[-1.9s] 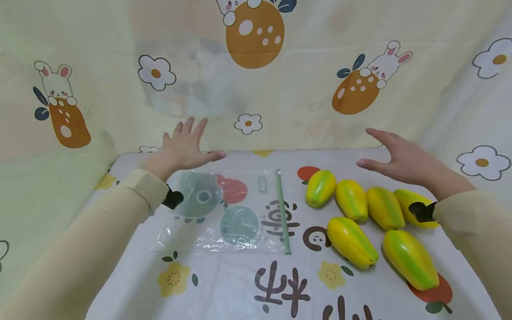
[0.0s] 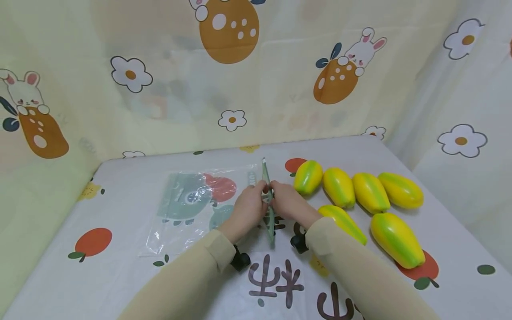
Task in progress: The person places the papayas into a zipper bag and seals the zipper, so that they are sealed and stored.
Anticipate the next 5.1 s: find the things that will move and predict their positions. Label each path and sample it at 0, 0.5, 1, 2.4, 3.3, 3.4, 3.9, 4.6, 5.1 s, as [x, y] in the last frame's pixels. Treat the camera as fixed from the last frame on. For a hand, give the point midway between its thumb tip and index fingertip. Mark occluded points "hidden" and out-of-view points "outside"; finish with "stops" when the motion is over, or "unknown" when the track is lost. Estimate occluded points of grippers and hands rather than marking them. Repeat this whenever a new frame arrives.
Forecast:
yellow-green papaya: [402, 190] [402, 190] [402, 190] [402, 190] [402, 190] [402, 190] [401, 191] [401, 164] [317, 160]
left hand: [274, 197] [261, 199] [262, 207] stops
right hand: [278, 194] [269, 192] [271, 195] [273, 201] [397, 176] [402, 178] [406, 187] [407, 161] [325, 159]

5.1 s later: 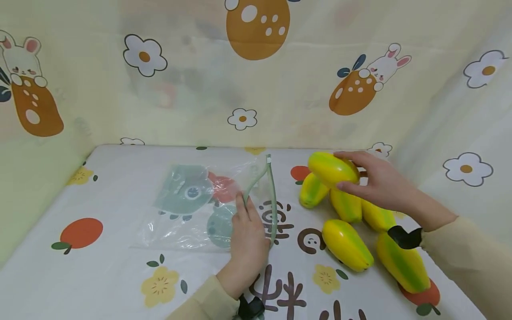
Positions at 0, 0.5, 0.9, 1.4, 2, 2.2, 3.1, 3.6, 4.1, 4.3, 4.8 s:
yellow-green papaya: [334, 171] [271, 199] [249, 194] [227, 188] hidden hidden [188, 173] stops
left hand: [265, 217] [265, 214] [264, 215] [263, 210] [263, 207] [263, 205] [264, 205] [262, 204] [265, 206] stops
right hand: [341, 171] [279, 197] [260, 195] [242, 189] unknown

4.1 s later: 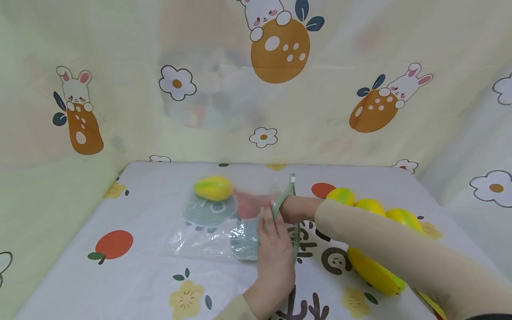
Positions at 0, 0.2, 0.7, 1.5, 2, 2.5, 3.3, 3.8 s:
yellow-green papaya: [432, 304] [432, 304] [432, 304] [442, 288] [442, 289] [451, 269] [301, 211] [282, 212]
right hand: [278, 215] [286, 222] [393, 210] [428, 262] [421, 266] [429, 244] [306, 202] [293, 204]

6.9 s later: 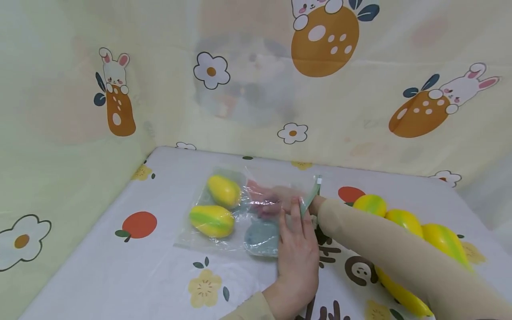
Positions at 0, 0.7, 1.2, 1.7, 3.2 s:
yellow-green papaya: [446, 244] [446, 244] [446, 244] [446, 244] [511, 226]

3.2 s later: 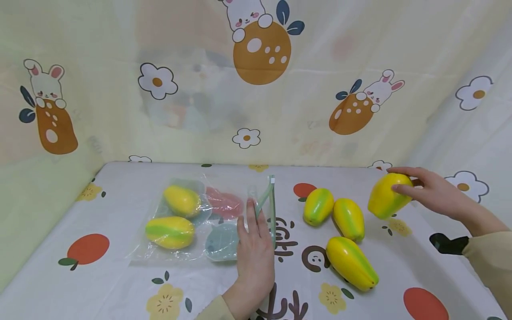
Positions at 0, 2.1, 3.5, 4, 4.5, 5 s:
yellow-green papaya: [390, 196] [220, 203] hidden hidden [197, 198] [197, 198]
right hand: [392, 179] [237, 198] unknown

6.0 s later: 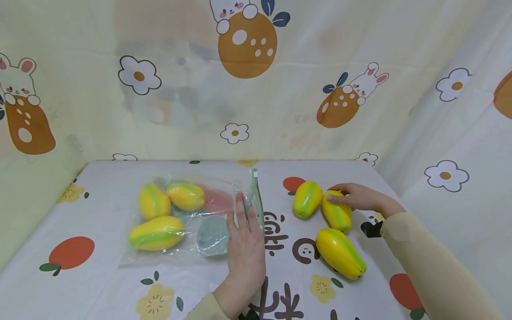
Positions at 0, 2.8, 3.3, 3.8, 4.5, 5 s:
yellow-green papaya: [336, 211] [196, 234] [189, 239] stops
yellow-green papaya: [307, 199] [307, 199] [307, 199] [307, 199] [307, 199] [318, 202]
left hand: [258, 219] [257, 212] [255, 214] [256, 214] [252, 211] [252, 213]
right hand: [334, 195] [254, 208] [251, 203] unknown

